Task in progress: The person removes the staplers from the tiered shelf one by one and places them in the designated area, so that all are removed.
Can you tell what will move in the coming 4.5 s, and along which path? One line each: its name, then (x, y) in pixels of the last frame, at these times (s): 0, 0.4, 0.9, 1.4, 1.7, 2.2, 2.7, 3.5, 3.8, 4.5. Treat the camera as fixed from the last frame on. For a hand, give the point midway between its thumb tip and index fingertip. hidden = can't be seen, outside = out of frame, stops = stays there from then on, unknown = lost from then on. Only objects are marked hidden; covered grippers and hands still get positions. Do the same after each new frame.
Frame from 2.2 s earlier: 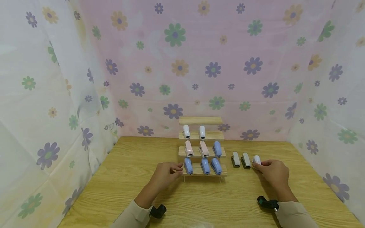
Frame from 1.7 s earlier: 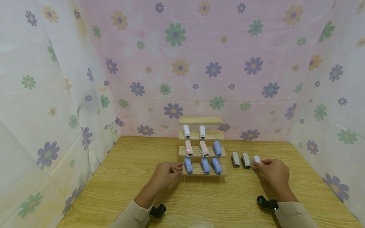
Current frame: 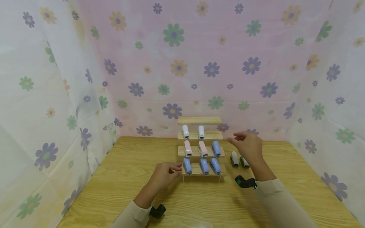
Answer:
white mini stapler: (201, 132) (201, 132) (201, 132) (201, 132) (201, 130) (202, 131) (208, 131) (223, 135) (229, 139) (242, 143)
right hand: (233, 137) (226, 133) (214, 130) (205, 130) (202, 131) (203, 131) (209, 132) (226, 136) (233, 139) (245, 144)

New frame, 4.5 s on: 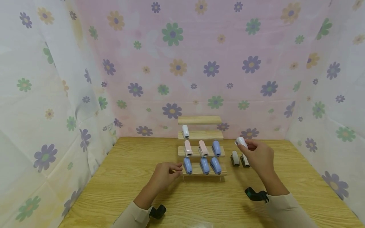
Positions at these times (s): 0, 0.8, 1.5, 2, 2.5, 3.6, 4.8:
white mini stapler: (242, 142) (260, 149) (268, 154) (267, 160) stops
right hand: (245, 143) (263, 149) (271, 155) (271, 162) (271, 163) (270, 164) (272, 161)

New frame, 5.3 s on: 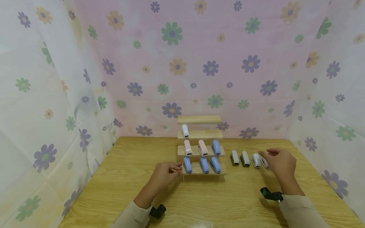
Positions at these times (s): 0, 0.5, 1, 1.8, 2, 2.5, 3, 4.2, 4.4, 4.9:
white mini stapler: (185, 130) (185, 130) (185, 130) (185, 130) (185, 130) (185, 130) (185, 130) (186, 129) (188, 129) (200, 130)
right hand: (267, 152) (253, 142) (239, 134) (217, 130) (211, 130) (196, 131) (187, 131) (189, 130) (192, 131) (203, 131)

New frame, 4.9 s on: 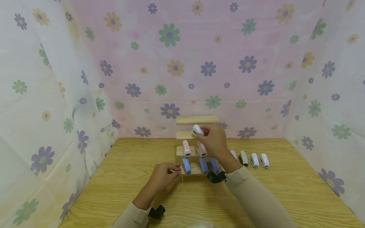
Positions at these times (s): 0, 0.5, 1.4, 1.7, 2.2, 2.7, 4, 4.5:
white mini stapler: (198, 130) (210, 133) (236, 140) (247, 142) (264, 147) (272, 152) (275, 160) (274, 160)
right hand: (201, 131) (214, 134) (242, 141) (253, 143) (269, 148) (277, 152) (281, 161) (280, 162)

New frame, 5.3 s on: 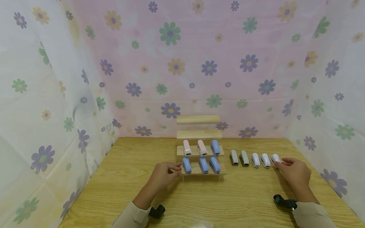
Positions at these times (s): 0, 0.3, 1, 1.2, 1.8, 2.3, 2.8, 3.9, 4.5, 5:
right hand: (283, 161) (282, 157) (269, 146) (265, 143) (243, 137) (227, 138) (220, 143) (218, 145) (220, 145) (224, 144)

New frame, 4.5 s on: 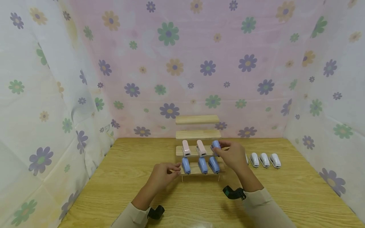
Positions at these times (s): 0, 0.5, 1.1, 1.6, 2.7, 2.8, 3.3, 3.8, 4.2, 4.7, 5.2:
blue mini stapler: (216, 147) (220, 147) (230, 148) (232, 154) (231, 166) stops
right hand: (219, 145) (224, 144) (233, 145) (236, 151) (235, 165) (235, 166) (233, 167) (232, 168) (232, 168) (232, 167) (234, 165)

